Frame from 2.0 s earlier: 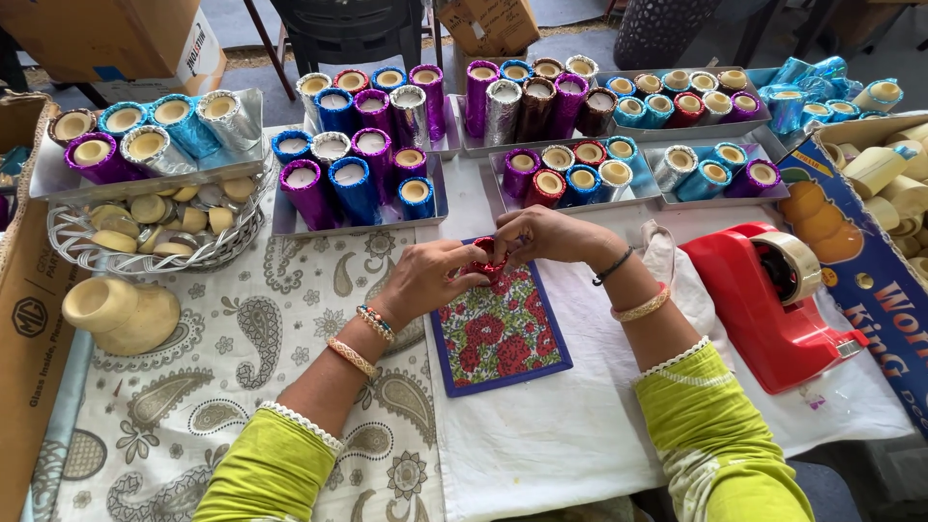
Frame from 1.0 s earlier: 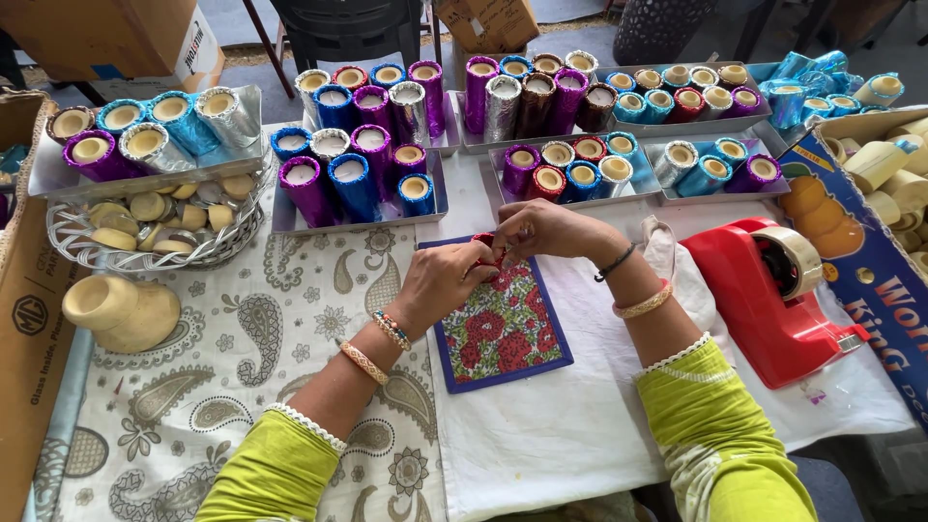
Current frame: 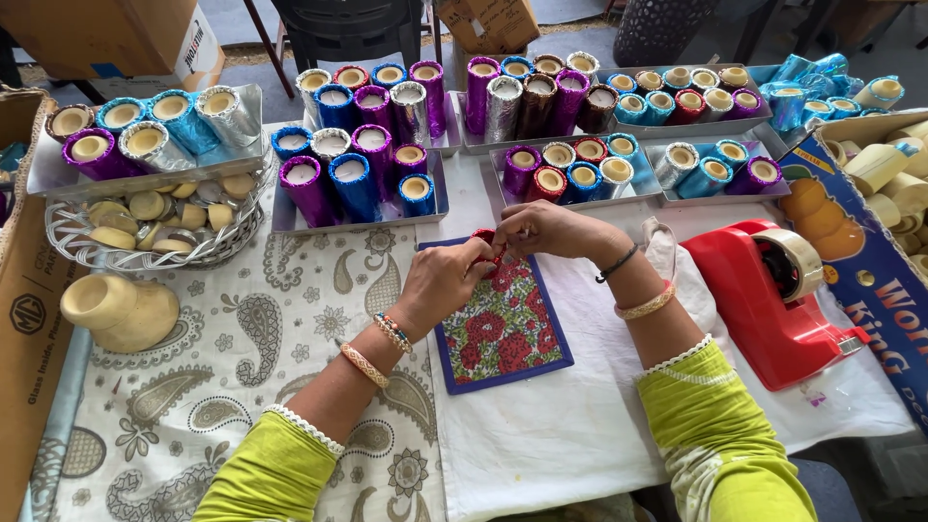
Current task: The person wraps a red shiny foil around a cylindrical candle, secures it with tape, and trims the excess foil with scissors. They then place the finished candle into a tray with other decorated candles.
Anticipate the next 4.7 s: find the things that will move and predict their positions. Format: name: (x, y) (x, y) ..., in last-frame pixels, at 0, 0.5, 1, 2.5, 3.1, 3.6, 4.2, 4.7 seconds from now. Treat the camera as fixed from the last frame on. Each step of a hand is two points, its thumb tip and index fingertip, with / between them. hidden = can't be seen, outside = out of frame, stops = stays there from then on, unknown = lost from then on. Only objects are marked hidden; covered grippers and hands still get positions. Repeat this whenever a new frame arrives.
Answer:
left hand: (491, 265)/(487, 255) (491, 265)/(488, 253) (488, 260)/(487, 253) (488, 265)/(484, 251) (483, 264)/(481, 249) (482, 265)/(479, 245) (473, 263)/(484, 236) (476, 266)/(483, 235)
right hand: (507, 262)/(494, 252) (493, 211)/(487, 204) (482, 235)/(486, 228) (582, 202)/(582, 182) (831, 322)/(833, 312) (814, 317)/(819, 311) (828, 316)/(826, 316) (814, 319)/(832, 310)

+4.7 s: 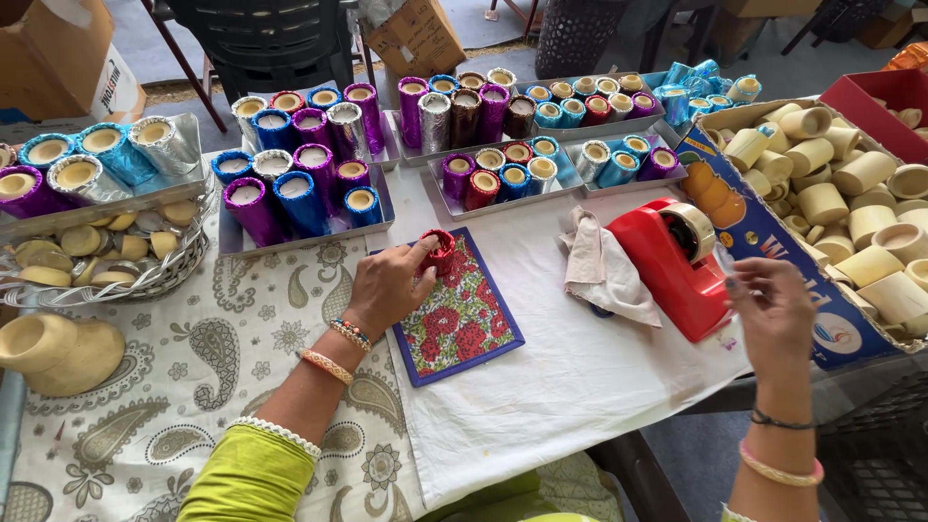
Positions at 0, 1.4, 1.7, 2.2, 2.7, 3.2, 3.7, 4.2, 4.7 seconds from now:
left hand: (430, 268)/(433, 238) (433, 272)/(434, 238) (434, 272)/(433, 237) (432, 267)/(434, 243) (452, 265)/(439, 252) (446, 261)/(438, 257) stops
right hand: (726, 278)/(739, 268) (444, 240)/(445, 226) (448, 231)/(446, 225) (458, 263)/(449, 252) (456, 259)/(452, 249) (451, 262)/(448, 251) (520, 239)/(522, 221) (738, 276)/(744, 271) (743, 280)/(741, 278)

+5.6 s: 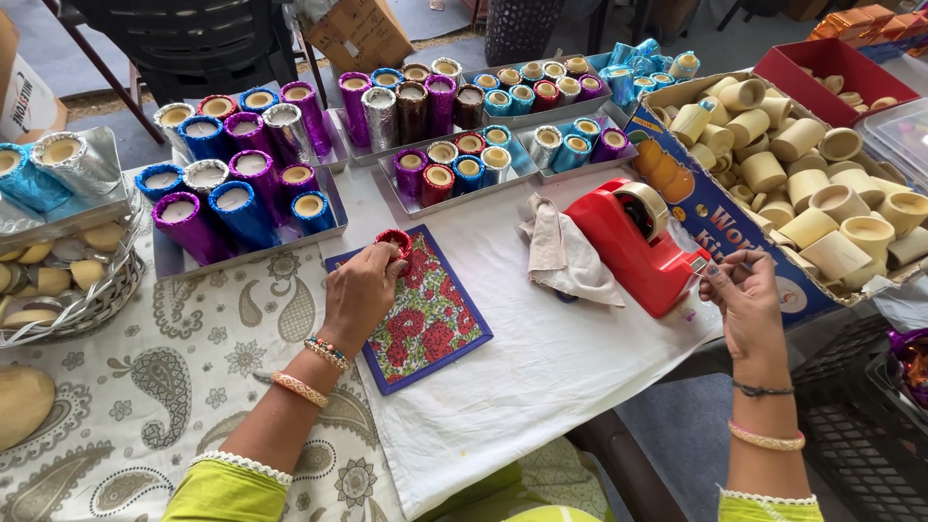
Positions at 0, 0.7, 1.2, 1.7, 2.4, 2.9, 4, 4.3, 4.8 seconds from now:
strip of clear tape: (693, 255) (702, 273) hidden hidden hidden hidden hidden hidden hidden
right hand: (712, 267)/(729, 259) (706, 279)/(703, 280) (574, 264)/(575, 255) (408, 242)/(408, 235) (406, 250)/(405, 230) (412, 253)/(411, 243) (417, 260)/(411, 244) stops

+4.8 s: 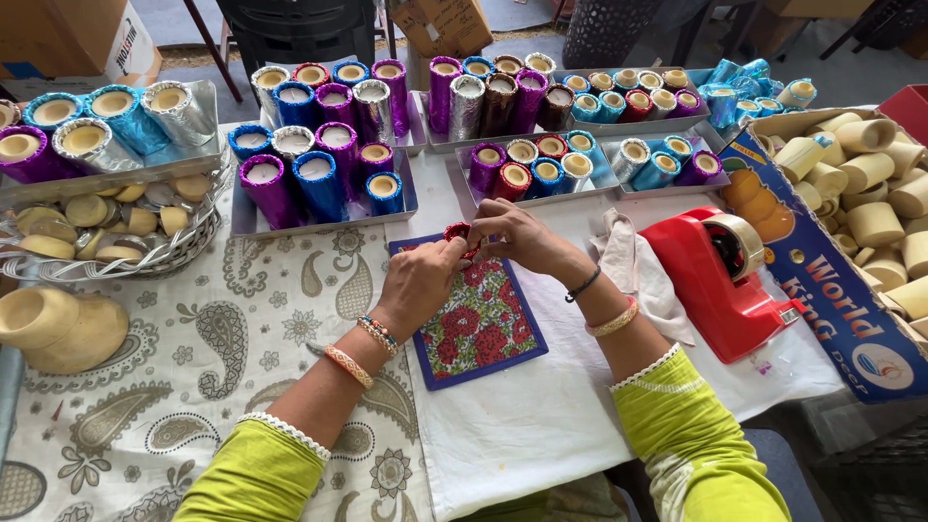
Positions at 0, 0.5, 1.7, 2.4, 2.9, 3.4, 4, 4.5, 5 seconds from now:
red foil-wrapped candle: (463, 242) (459, 244) (456, 262) (458, 264) (461, 265) (461, 264) (461, 263) (455, 255) (464, 253)
left hand: (461, 259)/(458, 249) (453, 260)/(444, 226) (407, 244)/(405, 243) (69, 237)/(37, 228) (61, 197)/(68, 206) (67, 225)/(51, 217) (95, 228)/(71, 217) (104, 216)/(54, 216) (86, 188)/(83, 192)
right hand: (475, 258)/(473, 244) (483, 262)/(469, 216) (472, 287)/(455, 235) (468, 289)/(453, 247) (469, 289)/(452, 245) (470, 287)/(452, 246) (468, 291)/(450, 248) (461, 283)/(442, 234) (480, 270)/(458, 224)

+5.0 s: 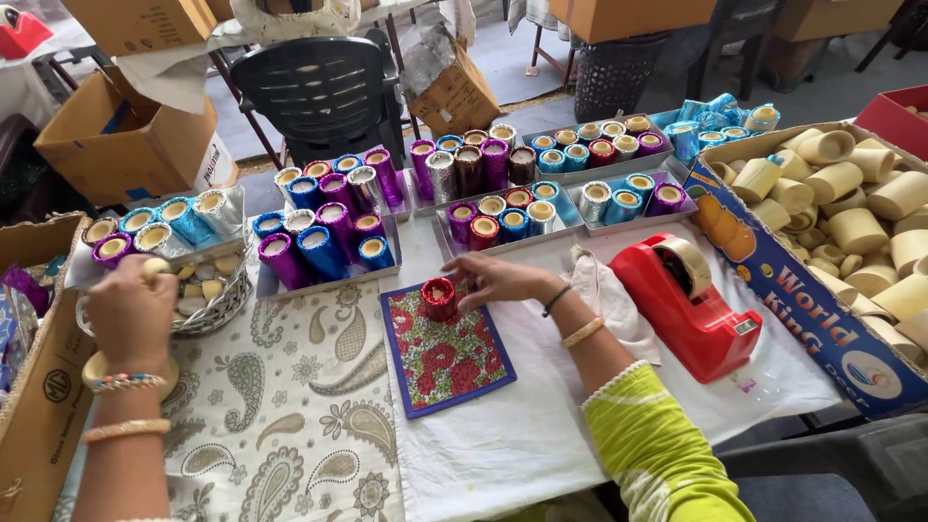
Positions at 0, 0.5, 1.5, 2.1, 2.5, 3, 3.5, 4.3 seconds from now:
small round cream disc: (155, 270) (410, 262) (412, 273) (422, 271) (427, 283) (426, 274) (439, 282) (440, 285)
off-white wiping cloth: (609, 303) (597, 288) (440, 259) (476, 261) (455, 292) (539, 215) (557, 248) (557, 248)
left hand: (153, 270)/(151, 273) (421, 273)/(424, 246) (427, 279)/(402, 256) (436, 286)/(414, 256) (446, 291)/(424, 267) (437, 282)/(415, 260) (441, 293)/(433, 273) (433, 305)/(434, 282)
right hand: (460, 310)/(442, 271) (524, 291)/(523, 256) (422, 285)/(415, 270) (483, 229)/(490, 223) (433, 295)/(423, 283) (496, 223)/(507, 220) (453, 274)/(449, 266) (448, 282)/(444, 275)

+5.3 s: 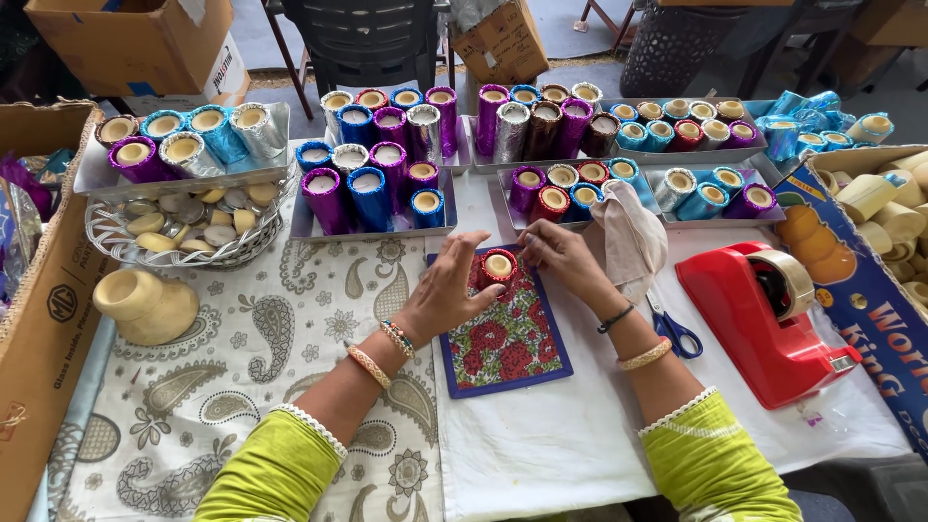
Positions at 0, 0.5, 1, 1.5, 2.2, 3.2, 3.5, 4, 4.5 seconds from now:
red foil-wrapped candle: (496, 273) (473, 260) (239, 151) (237, 154) (252, 154) (241, 160) stops
small round cream disc: (497, 265) (476, 251) (232, 138) (232, 149) hidden (234, 152) stops
left hand: (500, 289)/(487, 234) (490, 279)/(470, 216) (257, 156)/(214, 107) (247, 165)/(238, 126) (257, 166)/(242, 130) (404, 254)/(403, 227) (479, 365)/(492, 316) (419, 342)/(406, 293) (360, 330)/(355, 330)
right hand: (528, 239)/(522, 242) (517, 253)/(515, 254) (515, 261)/(512, 259) (512, 262)/(512, 260) (512, 261)/(511, 260) (514, 262)/(514, 254) (506, 277)/(506, 250) (501, 279)/(498, 254) (499, 281)/(492, 256)

